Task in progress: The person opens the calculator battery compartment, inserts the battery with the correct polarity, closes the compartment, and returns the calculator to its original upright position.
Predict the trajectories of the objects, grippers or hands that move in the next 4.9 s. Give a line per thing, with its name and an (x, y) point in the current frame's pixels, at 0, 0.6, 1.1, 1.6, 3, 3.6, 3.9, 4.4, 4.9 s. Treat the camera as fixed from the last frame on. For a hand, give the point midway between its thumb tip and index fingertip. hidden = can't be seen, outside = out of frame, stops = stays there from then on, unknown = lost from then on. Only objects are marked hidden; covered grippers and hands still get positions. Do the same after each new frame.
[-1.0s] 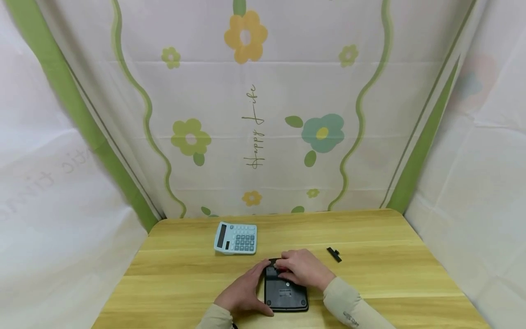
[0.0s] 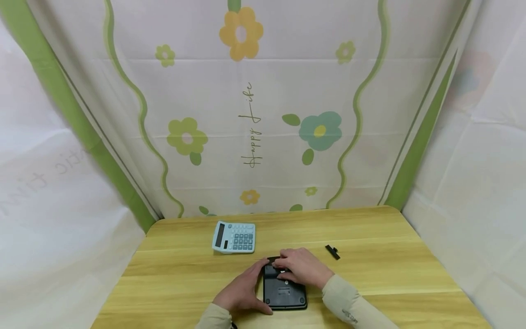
right hand: (276, 277) (276, 277) (275, 275) (277, 274) (297, 263) (328, 240) (332, 244) (333, 253) (334, 254)

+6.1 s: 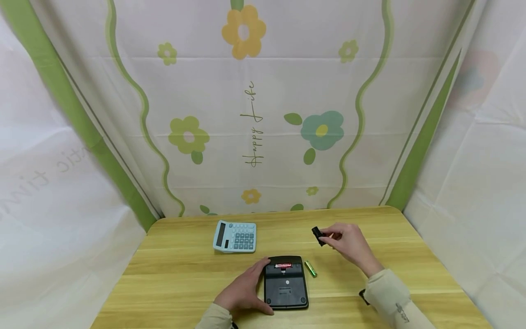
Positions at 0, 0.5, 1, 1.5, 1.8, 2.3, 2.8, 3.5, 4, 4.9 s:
black battery cover: (319, 236) (323, 235) (314, 237) (301, 245) (292, 250) (281, 261) stops
right hand: (321, 239) (320, 238) (313, 243) (300, 250) (291, 255) (280, 267) (278, 269) (279, 272) stops

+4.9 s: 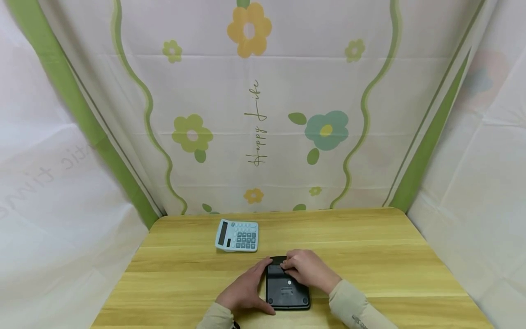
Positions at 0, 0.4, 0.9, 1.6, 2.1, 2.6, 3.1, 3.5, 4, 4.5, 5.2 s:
black calculator: (288, 284) hidden hidden (287, 283) (286, 283) (287, 283) (288, 282) (288, 278) (287, 278) (285, 275) (284, 273)
right hand: (283, 274) (283, 275) (286, 275) (296, 274) (296, 272) (296, 272) (296, 266) (293, 262) (291, 259) (285, 258) (281, 258)

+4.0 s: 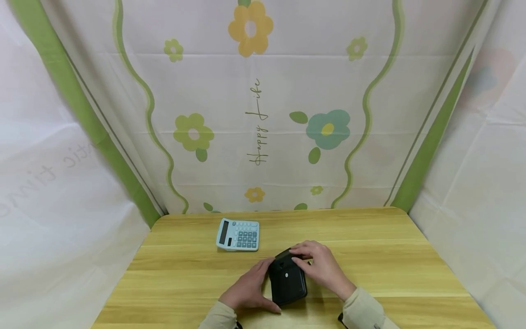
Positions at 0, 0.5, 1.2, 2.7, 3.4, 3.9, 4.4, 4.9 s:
left hand: (279, 284) (278, 282) (281, 280) (276, 274) (272, 276) (269, 285) (271, 290) (270, 291)
right hand: (291, 258) (286, 258) (282, 257) (282, 254) (281, 261) (282, 265) (282, 270) (284, 288)

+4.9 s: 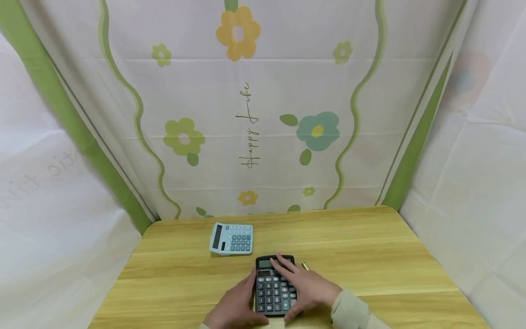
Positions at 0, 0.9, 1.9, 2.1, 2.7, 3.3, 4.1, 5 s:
black calculator: (276, 286) (275, 268) (277, 252) (277, 252) (273, 242) (269, 238) (266, 238) (265, 237)
green battery: (305, 267) hidden hidden hidden hidden (328, 252) (350, 242) (350, 242)
left hand: (264, 293) (263, 258) (263, 253) unknown
right hand: (278, 291) (286, 268) (290, 259) (289, 259) (288, 247) (284, 243) (279, 243) (288, 236)

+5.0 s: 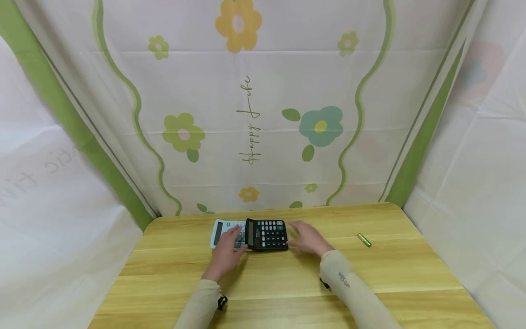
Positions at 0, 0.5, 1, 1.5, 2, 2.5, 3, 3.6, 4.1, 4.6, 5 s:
green battery: (364, 239) (376, 237) (383, 236) (360, 242) stops
light blue calculator: (232, 234) (232, 234) (233, 236) (232, 236) (232, 236) (228, 247) (226, 262) (237, 280) (259, 282) (274, 282) (280, 280)
left hand: (243, 237) (208, 233) (211, 239) (212, 241) (211, 242) (207, 252) (204, 272) (215, 286) (238, 273) (255, 266) (259, 263)
right hand: (290, 233) (357, 225) (383, 235) (360, 239) (360, 238) (361, 235) (360, 234) (338, 232) (309, 244) (289, 256) (288, 254)

